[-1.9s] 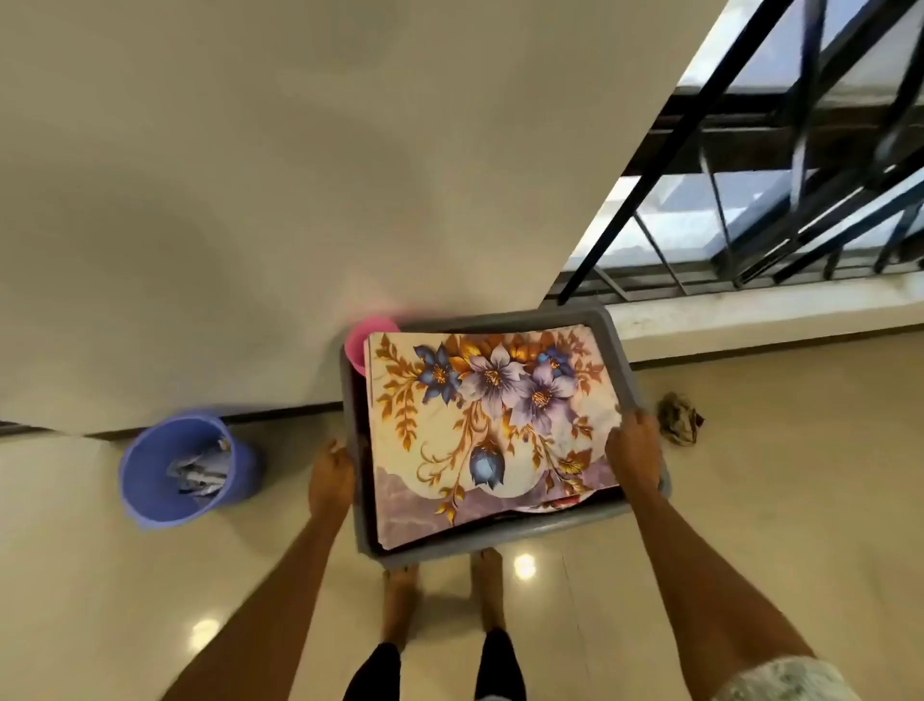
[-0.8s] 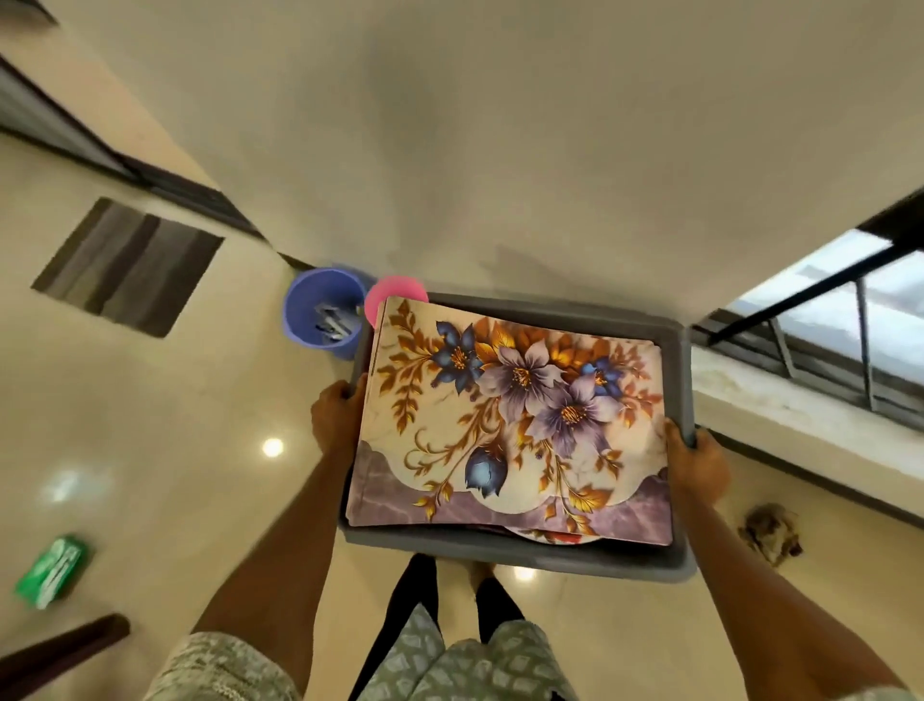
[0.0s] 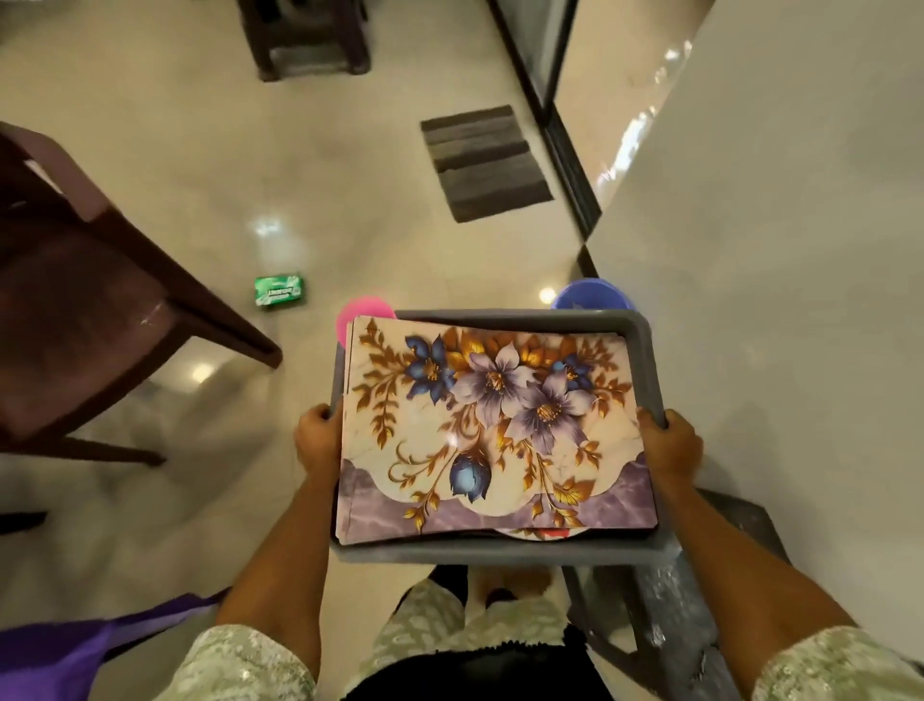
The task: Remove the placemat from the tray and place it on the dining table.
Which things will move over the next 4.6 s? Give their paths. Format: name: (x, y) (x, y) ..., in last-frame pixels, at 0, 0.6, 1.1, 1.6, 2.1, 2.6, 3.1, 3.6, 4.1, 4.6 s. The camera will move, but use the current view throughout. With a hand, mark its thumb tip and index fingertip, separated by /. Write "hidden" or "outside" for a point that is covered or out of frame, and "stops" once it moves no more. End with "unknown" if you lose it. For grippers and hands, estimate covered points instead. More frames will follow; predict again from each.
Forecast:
gray plastic tray: (500, 434) (347, 414) (295, 402) (219, 392) (143, 397) (49, 333) (43, 315) (56, 319) (20, 303) outside
floral placemat: (494, 431) (335, 416) (286, 405) (211, 393) (136, 404) (38, 335) (30, 315) (44, 316) (26, 311) (1, 295)
left hand: (341, 406)/(345, 422) (181, 501)/(197, 509) (201, 561)/(223, 559) (177, 559)/(206, 546) (156, 551)/(187, 526) (59, 447)/(87, 429) (28, 414)/(56, 398) (33, 411)/(55, 398) (56, 384)/(92, 387) outside/(29, 389)
right hand: (641, 411)/(645, 433) (433, 310)/(446, 321) (299, 264)/(316, 267) (158, 270)/(182, 264) (41, 306)/(62, 298) outside outside/(2, 237) (9, 252)/(26, 247) (43, 269)/(31, 274) (38, 301)/(30, 313)

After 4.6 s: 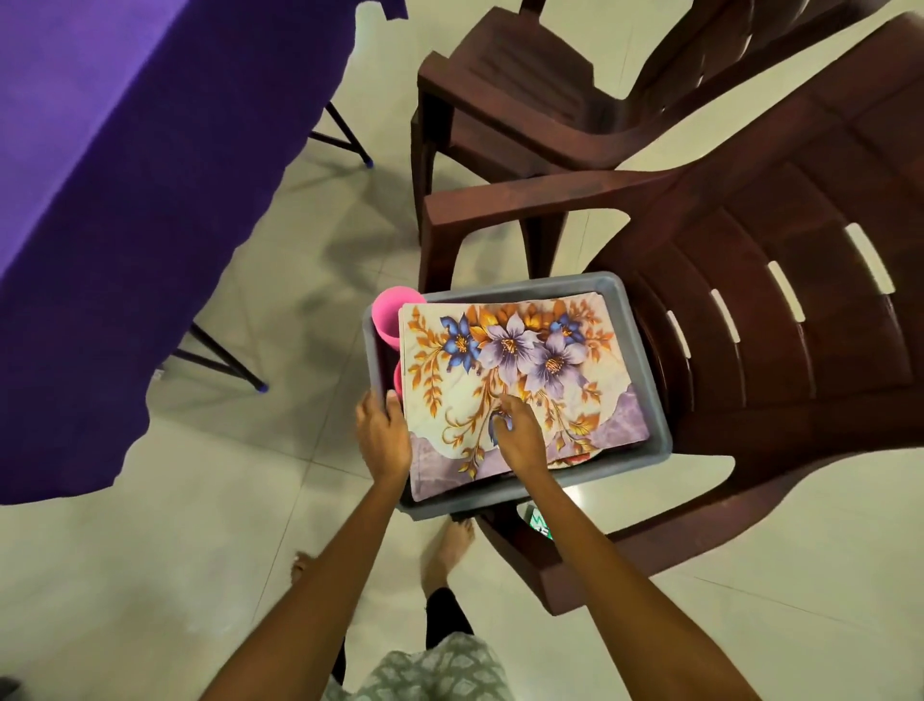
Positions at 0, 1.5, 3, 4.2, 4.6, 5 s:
floral placemat: (517, 393) outside outside outside outside outside
left hand: (390, 394)/(379, 394) outside outside outside outside outside
right hand: (498, 421)/(497, 400) (24, 301)/(80, 257) outside outside outside outside

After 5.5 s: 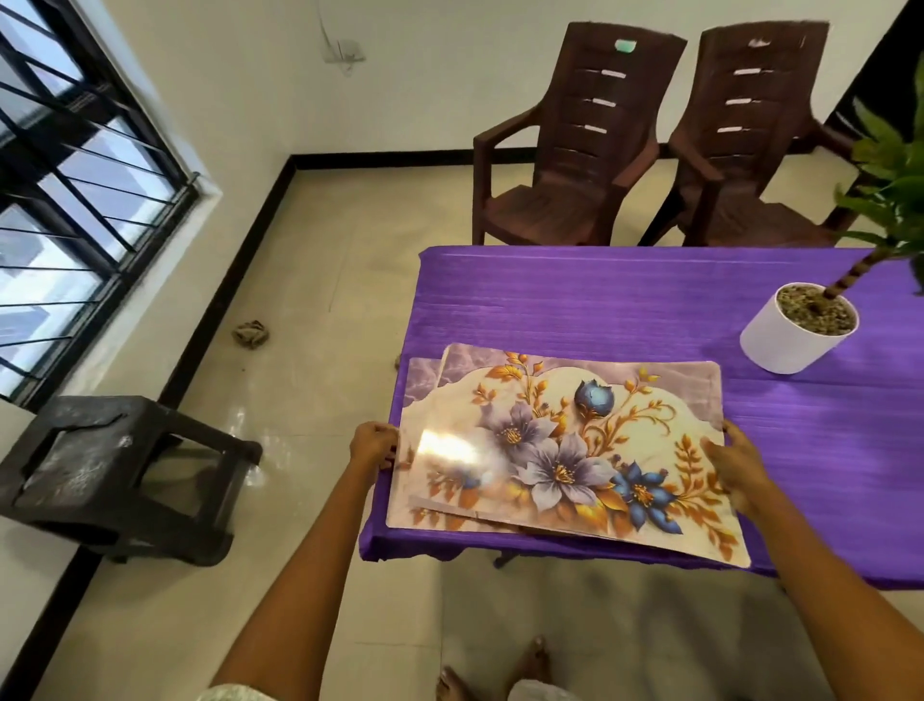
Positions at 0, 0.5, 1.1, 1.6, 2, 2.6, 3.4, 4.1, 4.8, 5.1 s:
floral placemat: (575, 451) (587, 443) (733, 501) outside outside outside outside outside outside outside
floral placemat: (433, 463) (538, 446) stops
floral placemat: hidden hidden hidden hidden hidden outside (831, 474) outside outside outside
left hand: (393, 439)/(398, 439) (404, 406)/(401, 411) (594, 483)/(592, 463) (800, 448)/(812, 459) (830, 436)/(853, 439) (833, 403)/(822, 424) (846, 447)/(831, 430) (877, 439)/(851, 412) (906, 414)/(879, 405) outside
right hand: (697, 438)/(702, 424) (728, 455)/(723, 437) (912, 529)/(908, 505) outside outside outside outside outside outside outside

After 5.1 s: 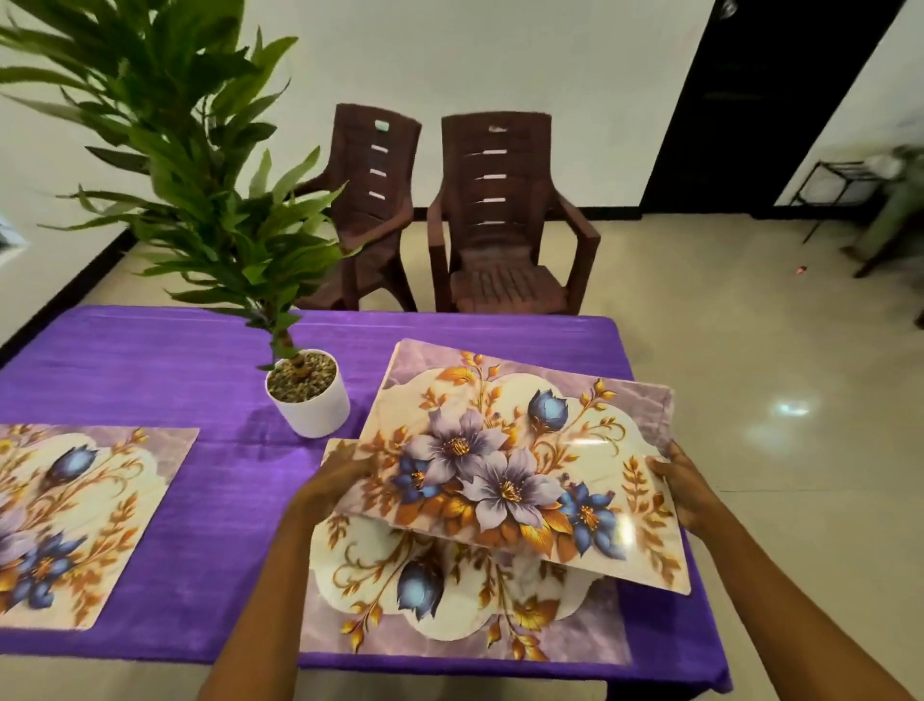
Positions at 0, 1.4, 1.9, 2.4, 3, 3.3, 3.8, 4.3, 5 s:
floral placemat: (520, 457) (508, 349) (524, 315) (479, 331) (441, 344) (454, 341) (490, 338) (517, 352) (527, 341)
right hand: (644, 464)/(639, 441) (579, 330)/(573, 326) (545, 301)/(532, 305) (476, 295)/(464, 298) (434, 315)/(423, 321) (439, 311)/(431, 319) (451, 301)/(430, 315) (471, 326)/(471, 328) (480, 321)/(482, 311)

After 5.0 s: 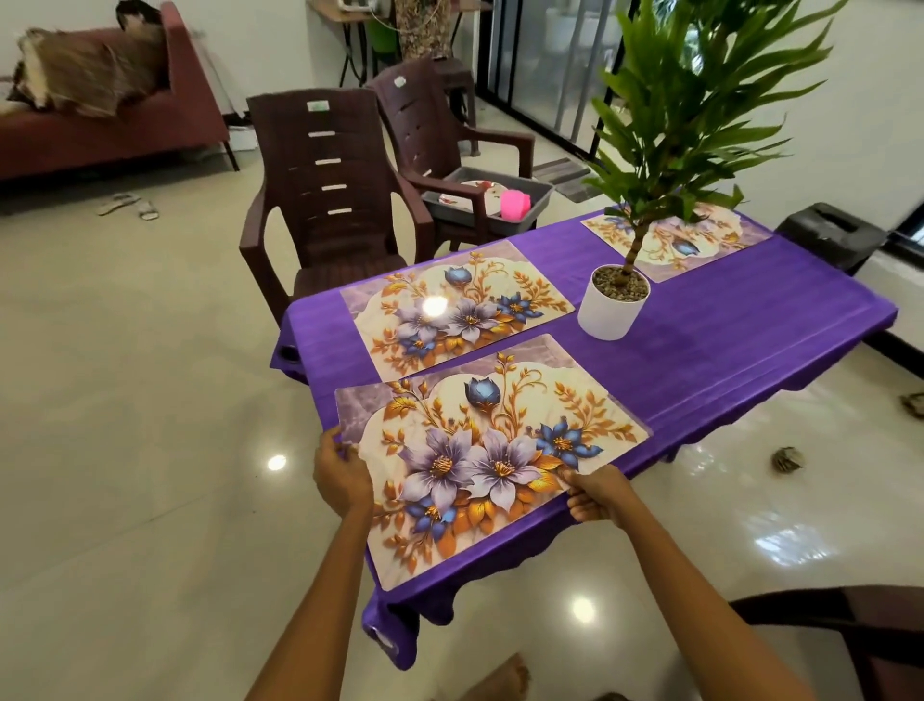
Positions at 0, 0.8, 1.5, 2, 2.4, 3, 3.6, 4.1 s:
floral placemat: (484, 451) (503, 446) (723, 381) (732, 344) (720, 339) (734, 339) (729, 341) (715, 342)
left hand: (350, 450)/(340, 435) (386, 457)/(377, 427) (652, 369)/(621, 342) (690, 337)/(666, 317) (682, 338)/(655, 319) (748, 333)/(703, 320) (749, 325)/(693, 321) (755, 335)/(691, 318)
right hand: (559, 472)/(571, 497) (611, 472)/(617, 470) (849, 406)/(861, 403) (840, 339)/(850, 346) (776, 325)/(782, 307) (772, 321)/(750, 316) (742, 328)/(748, 317) (734, 338)/(739, 317)

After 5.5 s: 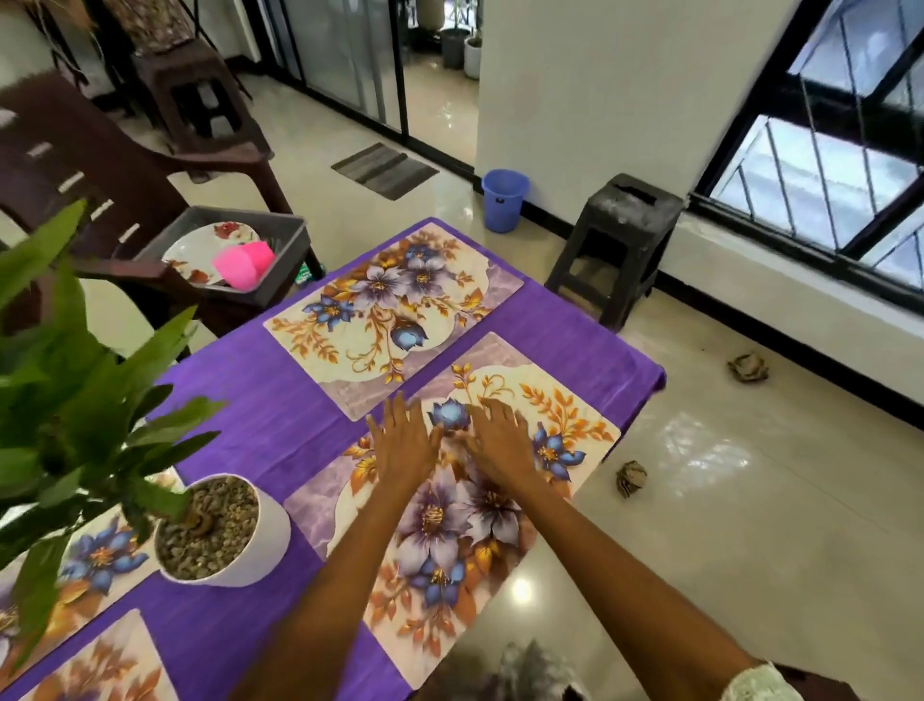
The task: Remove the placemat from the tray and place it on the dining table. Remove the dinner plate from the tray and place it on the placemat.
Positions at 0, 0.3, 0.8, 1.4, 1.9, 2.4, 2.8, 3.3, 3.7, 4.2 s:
left hand: (439, 422)/(413, 396) (405, 370)/(381, 349) (385, 355)/(352, 344) (389, 355)/(358, 340) (574, 298)/(556, 274) (657, 271)/(630, 258) (603, 241)/(580, 239) (502, 177)/(493, 183) (412, 156)/(411, 162) (297, 172)/(299, 176)
right hand: (457, 432)/(469, 408) (436, 357)/(432, 334) (403, 339)/(400, 312) (423, 331)/(420, 309) (594, 295)/(589, 290) (691, 261)/(685, 247) (632, 223)/(623, 213) (515, 166)/(505, 165) (416, 145)/(408, 152) (300, 153)/(302, 163)

